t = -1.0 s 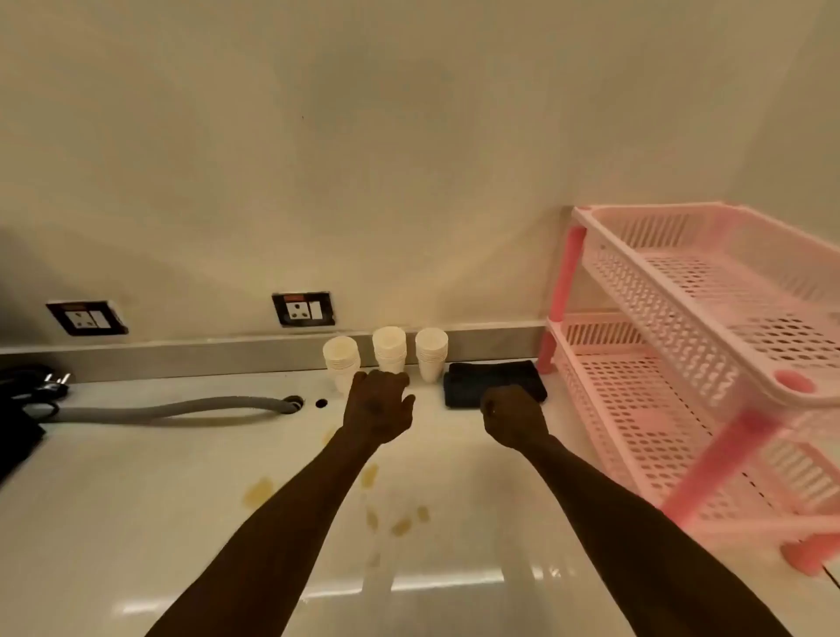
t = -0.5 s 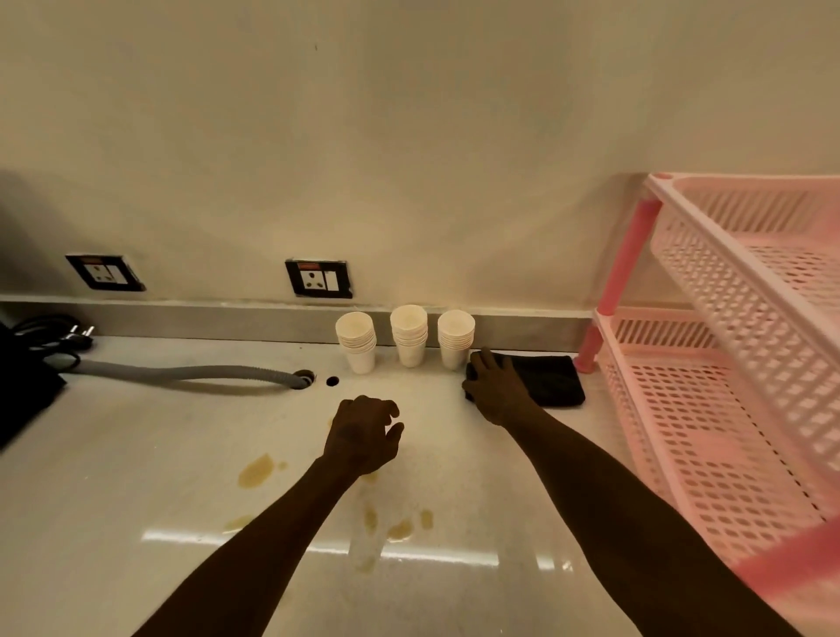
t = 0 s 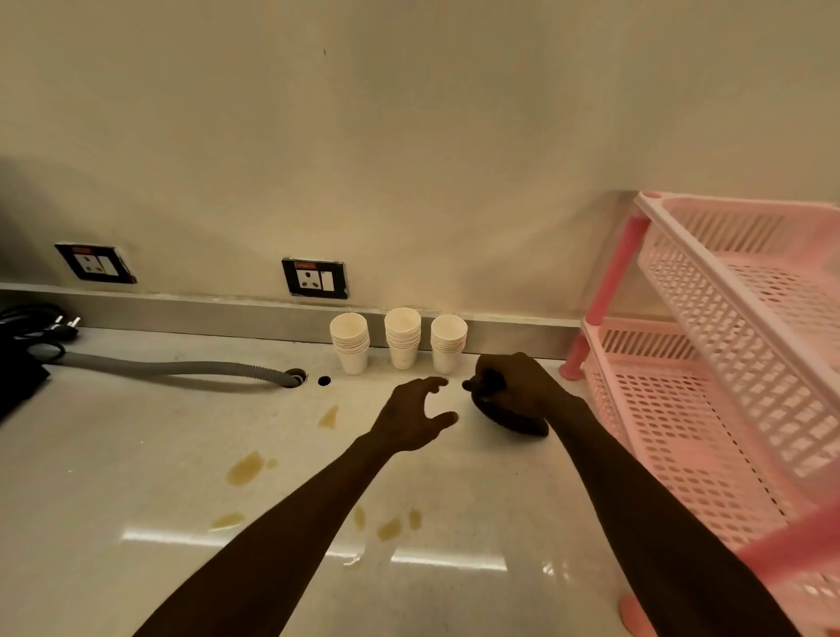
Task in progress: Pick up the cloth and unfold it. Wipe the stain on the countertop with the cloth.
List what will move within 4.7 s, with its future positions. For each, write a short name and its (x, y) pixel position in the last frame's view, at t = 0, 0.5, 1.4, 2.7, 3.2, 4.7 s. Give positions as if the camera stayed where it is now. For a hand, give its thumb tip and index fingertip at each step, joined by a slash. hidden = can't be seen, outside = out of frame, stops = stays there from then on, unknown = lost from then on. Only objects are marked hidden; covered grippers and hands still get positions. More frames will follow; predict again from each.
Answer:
dark cloth: (507, 408) (461, 494) (414, 571) (387, 444) (239, 525) (353, 599)
left hand: (456, 413)/(444, 378) (442, 433)/(455, 417) (350, 505)/(360, 489) (177, 479)/(179, 452) (169, 470)/(176, 447) (163, 527)/(172, 492)
right hand: (485, 396)/(482, 381) (492, 436)/(490, 402) (414, 502)/(422, 472) (363, 428)/(386, 413) (204, 544)/(210, 509) (365, 588)/(385, 551)

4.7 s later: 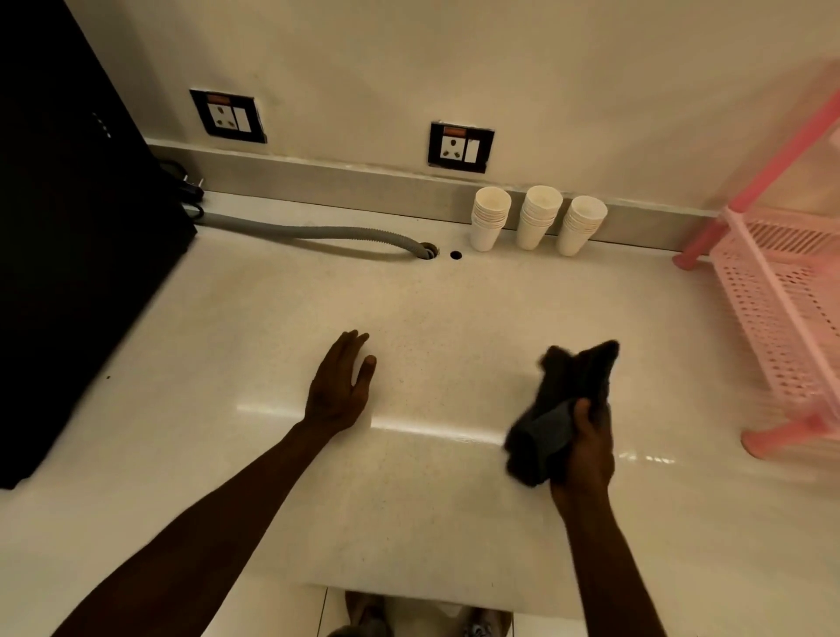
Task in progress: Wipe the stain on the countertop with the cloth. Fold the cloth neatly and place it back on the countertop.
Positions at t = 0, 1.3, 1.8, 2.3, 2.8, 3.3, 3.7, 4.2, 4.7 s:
dark cloth: (559, 412) (461, 444) (495, 422) (536, 383) (542, 389) (575, 388) (643, 311) (643, 272) (631, 276)
left hand: (369, 359)/(363, 335) (407, 360)/(432, 374) (470, 401)/(466, 371) (464, 356)/(483, 344) (454, 328)/(485, 328) (527, 375)/(530, 369) (596, 287)/(584, 271) (605, 262)/(612, 250) (613, 294)/(612, 276)
right hand: (576, 403)/(578, 382) (512, 410)/(462, 397) (534, 392)/(520, 388) (587, 387)/(585, 367) (623, 359)/(600, 379) (627, 388)/(631, 360) (699, 303)/(719, 302) (684, 273)/(690, 258) (658, 292)/(659, 285)

